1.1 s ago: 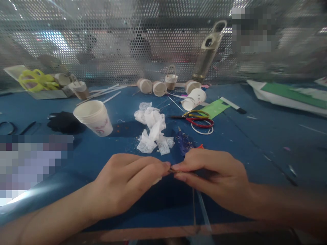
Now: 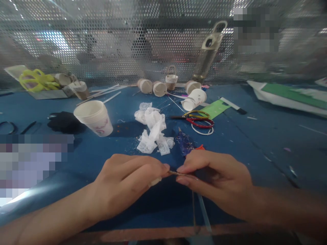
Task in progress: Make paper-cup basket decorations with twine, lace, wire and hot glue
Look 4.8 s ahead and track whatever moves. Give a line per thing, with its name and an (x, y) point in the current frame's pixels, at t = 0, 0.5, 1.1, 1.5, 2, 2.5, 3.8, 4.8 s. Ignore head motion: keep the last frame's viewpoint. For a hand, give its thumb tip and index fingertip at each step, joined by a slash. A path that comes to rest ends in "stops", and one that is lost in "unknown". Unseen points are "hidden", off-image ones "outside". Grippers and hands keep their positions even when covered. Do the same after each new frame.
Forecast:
left hand: (161, 174)/(166, 173) (170, 175)/(168, 191) (164, 170)/(167, 173) (168, 174)/(169, 180) (166, 174)/(167, 188) (163, 169)/(166, 177) (162, 170)/(165, 175) (165, 173)/(166, 177)
right hand: (176, 176)/(178, 175) (177, 177)/(175, 177) (176, 176)/(177, 175) (178, 173)/(177, 177) (175, 175)/(173, 175) (175, 169)/(176, 171) (173, 172)/(174, 170) (175, 177)/(176, 174)

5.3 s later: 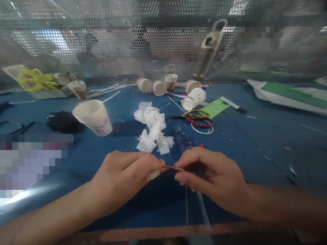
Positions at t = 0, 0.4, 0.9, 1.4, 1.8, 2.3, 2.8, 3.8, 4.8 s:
twine-wrapped wire: (171, 167) (169, 167) (173, 175) (172, 175) (173, 182) (173, 182) (173, 180) (172, 171) (171, 173)
left hand: (161, 167)/(160, 168) (166, 171)/(165, 172) (170, 181)/(166, 190) (166, 172)/(163, 173) (170, 183)/(169, 199) (166, 184)/(175, 191) (157, 182)/(169, 175) (165, 171)/(167, 174) (167, 173)/(164, 182)
right hand: (172, 175)/(178, 171) (176, 168)/(176, 172) (173, 178)/(175, 176) (177, 176)/(178, 178) (185, 186)/(177, 190) (179, 186)/(177, 186) (177, 180)/(176, 185) (174, 174)/(175, 172) (174, 175)/(172, 174)

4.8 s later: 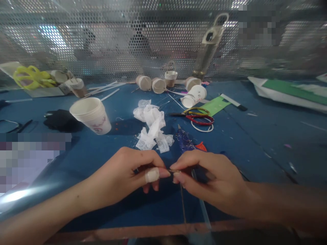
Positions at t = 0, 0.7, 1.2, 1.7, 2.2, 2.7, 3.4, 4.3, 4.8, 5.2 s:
left hand: (167, 171)/(163, 181) (163, 170)/(163, 170) (167, 174)/(163, 184) (167, 173)/(161, 178) (168, 176)/(164, 180) (167, 179)/(159, 183) (167, 175)/(158, 181) (162, 169)/(162, 174) (162, 173)/(162, 173) (163, 176)/(161, 178)
right hand: (174, 173)/(172, 172) (176, 173)/(173, 173) (176, 172)/(171, 173) (175, 174)/(172, 171) (177, 171)/(172, 173) (180, 169)/(176, 173) (180, 172)/(178, 174) (171, 167)/(173, 164) (175, 166)/(170, 169) (175, 167)/(170, 171)

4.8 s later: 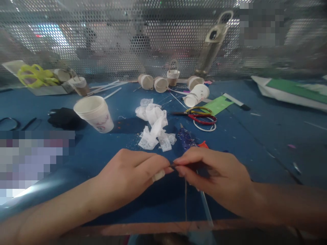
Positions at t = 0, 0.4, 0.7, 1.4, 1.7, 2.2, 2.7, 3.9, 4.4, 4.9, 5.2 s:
left hand: (166, 171)/(165, 171) (168, 174)/(165, 176) (170, 173)/(167, 170) (163, 169)/(161, 170) (170, 171)/(167, 168) (164, 172)/(168, 178) (168, 169)/(170, 179) (163, 167)/(164, 169) (174, 167)/(168, 186) (173, 170)/(170, 185) (166, 167)/(169, 170)

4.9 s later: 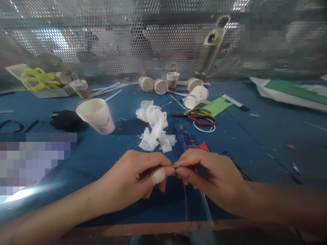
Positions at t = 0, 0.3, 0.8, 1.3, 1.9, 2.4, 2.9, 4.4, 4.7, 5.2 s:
twine-wrapped wire: (175, 167) (175, 167) (175, 169) (177, 168) (173, 163) (170, 157) (170, 157) (176, 159) (177, 161) (178, 165)
red and yellow handled scissors: (197, 116) (197, 116) (197, 116) (197, 116) (197, 116) (197, 116) (195, 116) (221, 157) stops
left hand: (173, 170)/(170, 185) (166, 167)/(169, 171) (173, 167)/(169, 185) (173, 166)/(171, 177) (169, 161)/(166, 171) (163, 157)/(161, 166) (163, 156)/(162, 165) (166, 158)/(178, 160) (168, 158)/(177, 160) (168, 162)/(179, 164)
right hand: (177, 167)/(176, 171) (177, 167)/(176, 172) (179, 170)/(175, 175) (178, 167)/(173, 171) (176, 168)/(174, 169) (186, 137)/(181, 140) (203, 119)/(193, 115) (212, 172)/(227, 156) (212, 177)/(223, 155) (207, 178)/(228, 155)

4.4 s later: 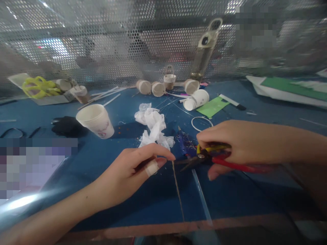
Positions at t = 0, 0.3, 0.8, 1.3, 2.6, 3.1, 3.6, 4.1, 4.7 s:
twine-wrapped wire: (172, 161) (173, 163) (173, 166) (175, 172) (173, 171) (175, 174) (175, 176) (174, 181) (175, 182)
red and yellow handled scissors: (215, 158) (215, 158) (214, 159) (215, 165) (215, 176) (215, 173) (214, 174) (213, 179) (214, 182)
left hand: (163, 160)/(174, 161) (164, 160)/(173, 162) (164, 164)/(175, 166) (164, 168)/(178, 171) (164, 168)/(174, 172) (164, 170)/(176, 174) (164, 171)/(177, 174) (163, 174)/(177, 179) (161, 177)/(179, 180)
right hand: (207, 172)/(222, 156) (208, 177)/(218, 155) (202, 178)/(221, 155) (205, 190)/(225, 159) (204, 195)/(223, 172) (204, 198)/(221, 170) (202, 198)/(219, 173) (206, 213)/(217, 177) (208, 207)/(214, 180)

